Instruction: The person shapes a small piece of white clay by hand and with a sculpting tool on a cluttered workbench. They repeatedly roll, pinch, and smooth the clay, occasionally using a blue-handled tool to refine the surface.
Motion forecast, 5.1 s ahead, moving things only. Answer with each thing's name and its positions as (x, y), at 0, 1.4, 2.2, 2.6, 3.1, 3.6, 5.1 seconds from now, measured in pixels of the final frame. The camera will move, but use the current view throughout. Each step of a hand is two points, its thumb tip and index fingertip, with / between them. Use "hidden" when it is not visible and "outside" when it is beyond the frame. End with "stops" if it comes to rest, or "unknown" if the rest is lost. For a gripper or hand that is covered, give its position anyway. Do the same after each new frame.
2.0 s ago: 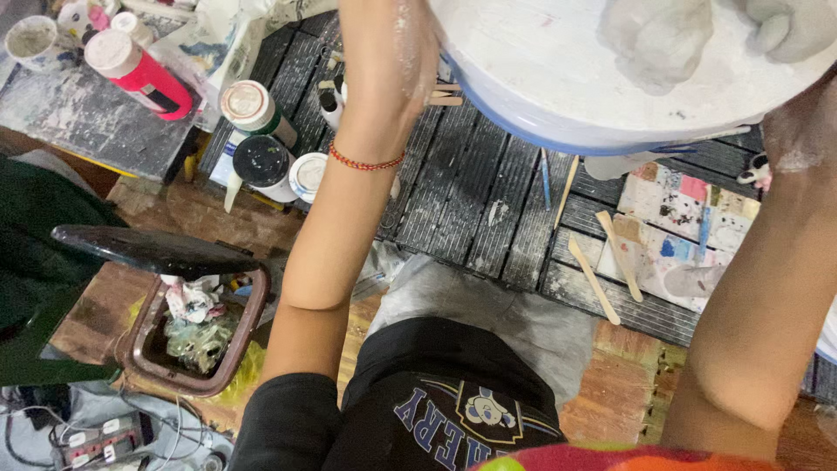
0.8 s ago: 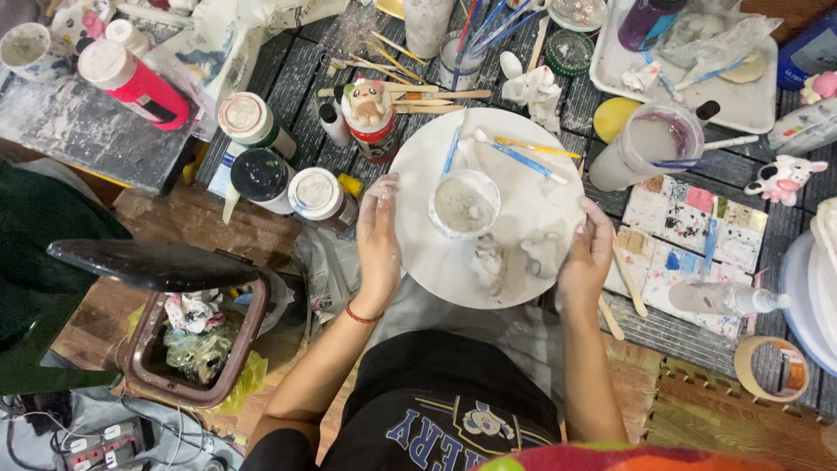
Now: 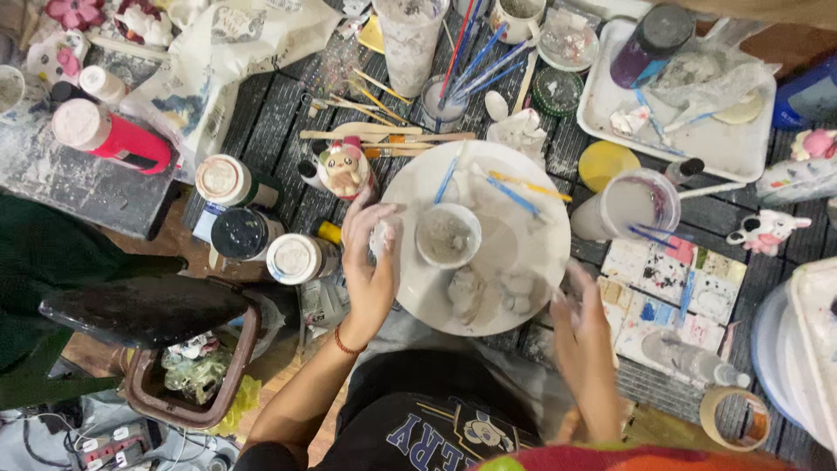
clear marker container with pink figurine: (798, 174) (798, 174) outside outside outside outside (782, 141)
blue bottle with white cap: (808, 94) (808, 94) (808, 94) (812, 96) (817, 98) (796, 125) (796, 125)
crumpled white tissue: (518, 135) (518, 135) (518, 135) (518, 135) (518, 135) (518, 135) (504, 169)
left hand: (391, 231)/(395, 211) (739, 36)/(732, 18) (781, 123)/(821, 87) outside (809, 101)/outside (824, 69)/(816, 57) (492, 70)/(493, 66)
right hand: (559, 293)/(571, 264) outside outside outside outside outside (520, 190)/(501, 165)

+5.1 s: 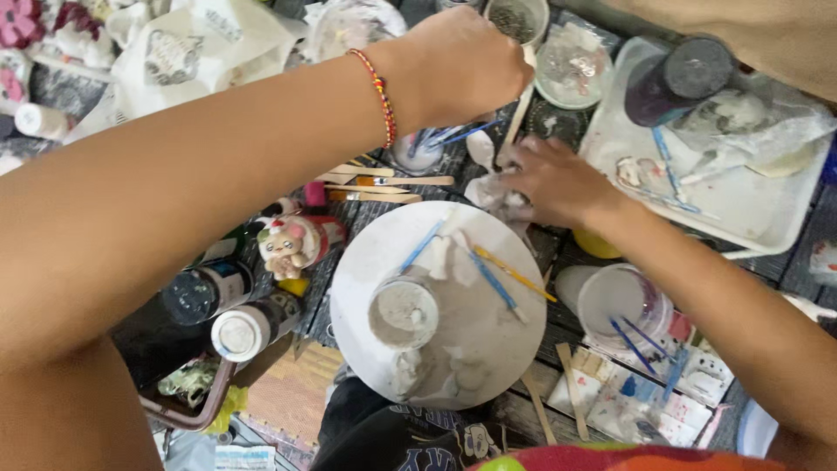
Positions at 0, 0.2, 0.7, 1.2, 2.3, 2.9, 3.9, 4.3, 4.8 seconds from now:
small piece of white clay: hidden hidden hidden hidden (444, 361) outside (521, 435) (498, 454) (461, 443)
crumpled white tissue: (497, 196) (519, 182) (555, 137) (554, 161) stops
left hand: (489, 90)/(490, 83) (489, 86)/(485, 80) (438, 84)/(431, 69) (380, 138)/(374, 122) (419, 395)/(427, 350) outside (512, 444)/(518, 435) (501, 465)/(503, 449) (473, 445)/(465, 440)
right hand: (514, 215)/(496, 183) (522, 187)/(527, 178) (568, 154)/(579, 118) (431, 160)/(438, 125) (456, 352)/(451, 353) outside/(525, 465) (547, 441)/(541, 423) (541, 446)/(545, 436) (448, 398)/(454, 386)

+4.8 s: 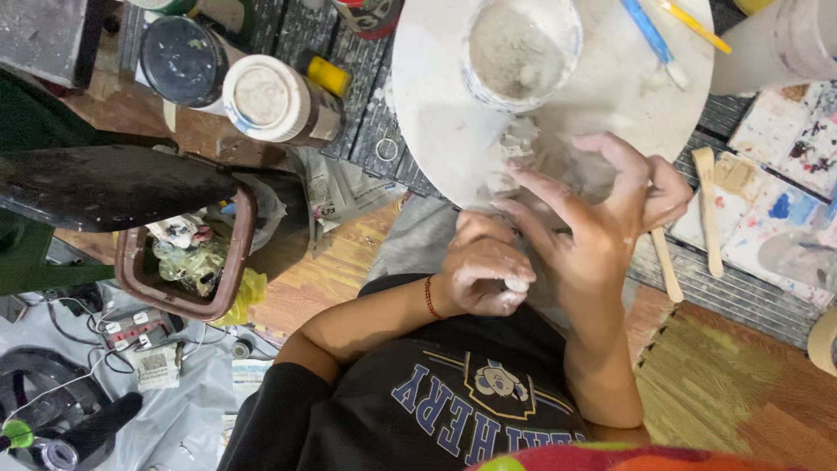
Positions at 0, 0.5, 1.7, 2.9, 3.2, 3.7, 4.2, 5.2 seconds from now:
small piece of white clay: (517, 283) (509, 257) (662, 193) (744, 125) (747, 122) (735, 139) (756, 156) (711, 103)
left hand: (530, 288)/(522, 274) (519, 259)/(506, 242) (600, 223)/(636, 189) (736, 165)/(794, 122) (711, 145)/(799, 81) (683, 153)/(808, 113) (699, 218)/outside outside
right hand: (503, 210)/(514, 178) (502, 186)/(516, 177) (680, 223)/(703, 204) (761, 122)/(771, 102) (754, 134)/(759, 80) (739, 145)/(726, 98) (736, 135)/(738, 111) (717, 100)/(737, 57)

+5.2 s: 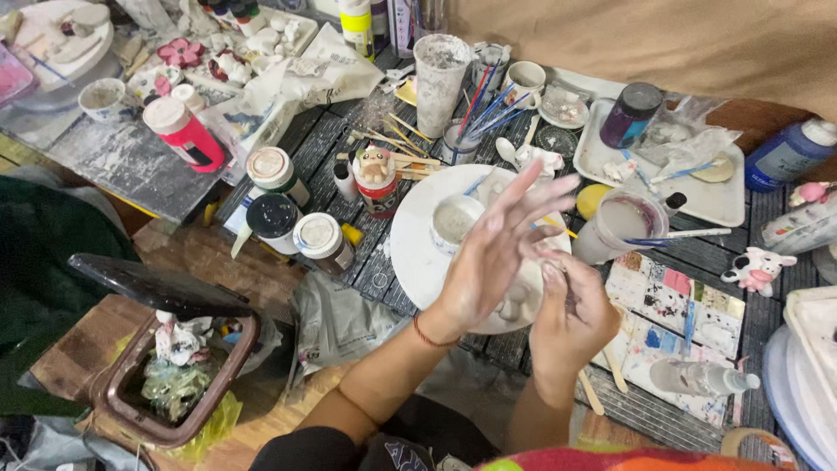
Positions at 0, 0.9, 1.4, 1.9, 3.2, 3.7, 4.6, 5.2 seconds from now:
small piece of white clay: (549, 266) hidden hidden hidden hidden hidden (464, 262) (520, 271)
left hand: (499, 213)/(540, 163) (461, 204)/(484, 129) (404, 187)/(458, 109) (365, 186)/(441, 104) (373, 273)/(418, 152) (428, 267)/(474, 165) (443, 197)/(487, 147) (509, 280)/(517, 273)
right hand: (551, 264)/(553, 248) (387, 296)/(397, 167) (380, 298)/(376, 179) (372, 280)/(351, 180) (378, 314)/(406, 198) (418, 280)/(456, 171) (467, 275)/(475, 254) (502, 275)/(526, 270)

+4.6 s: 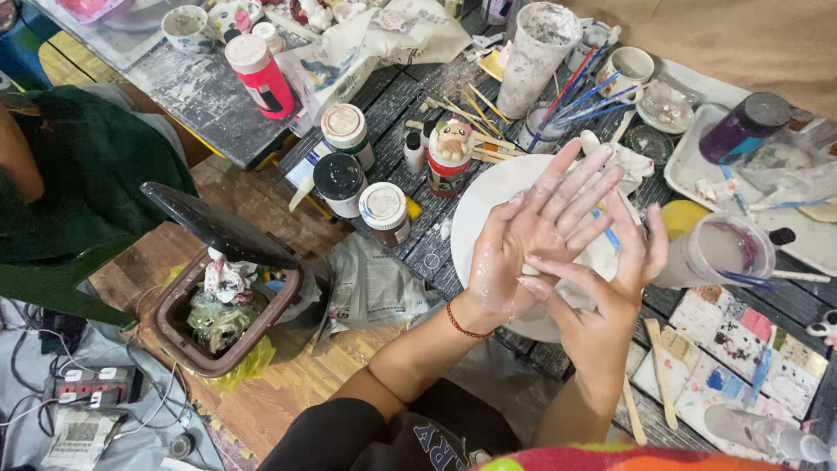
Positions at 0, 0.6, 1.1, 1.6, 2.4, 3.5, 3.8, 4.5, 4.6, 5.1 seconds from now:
small piece of white clay: (531, 268) (591, 287) (589, 301) (593, 303) (603, 309) (595, 316) (588, 319) (636, 318) (617, 297) (562, 237)
left hand: (524, 196)/(579, 146) (575, 295)/(586, 289) (580, 323)/(595, 297) (578, 324)/(601, 295) (574, 318)/(593, 301) (580, 330)/(585, 318) (571, 338)/(577, 322) (615, 327)/(642, 304) (606, 307)/(635, 284) (558, 256)/(571, 229)
right hand: (528, 280)/(542, 261) (569, 287)/(600, 288) (576, 292)/(604, 290) (589, 291)/(606, 297) (603, 314)/(607, 307) (593, 330)/(596, 316) (595, 347)/(588, 325) (722, 383)/(730, 373) (706, 369)/(717, 360) (605, 257)/(625, 244)

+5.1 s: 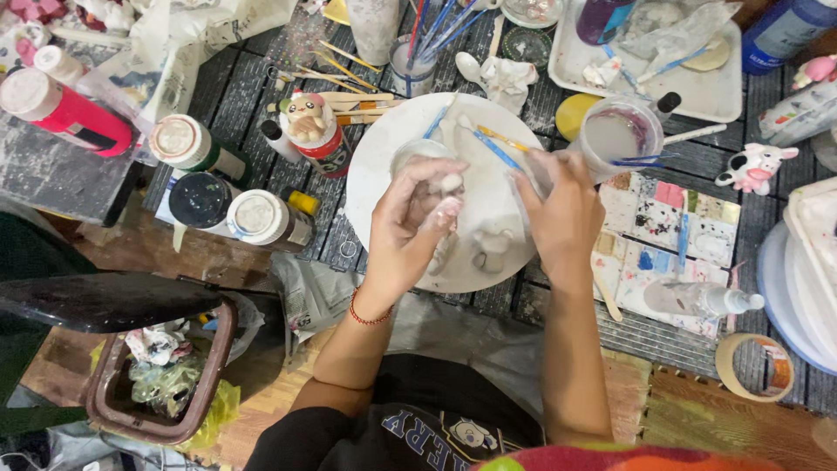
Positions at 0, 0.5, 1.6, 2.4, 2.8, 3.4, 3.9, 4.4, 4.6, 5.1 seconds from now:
blue-handled sculpting tool with white tips: (497, 149) (590, 181) (656, 151) (698, 316) (673, 334) (666, 344) (670, 356) (666, 347) (659, 349) (675, 360)
small piece of white clay: (451, 183) (478, 211) (527, 210) (527, 257) (528, 275) (523, 282) stops
left hand: (454, 204)/(457, 172) (480, 227)/(482, 180) (525, 229)/(534, 197) (522, 270)/(533, 242) (517, 288)/(530, 258) (513, 298)/(529, 265) stops
right hand: (519, 180)/(534, 159) (609, 194)/(617, 188) (664, 161)/(672, 160) (759, 335)/(765, 298) (735, 367)/(746, 336) (735, 380)/(739, 346) (740, 383)/(749, 344) (741, 384)/(739, 348) (745, 384)/(735, 350) (744, 385)/(727, 349)

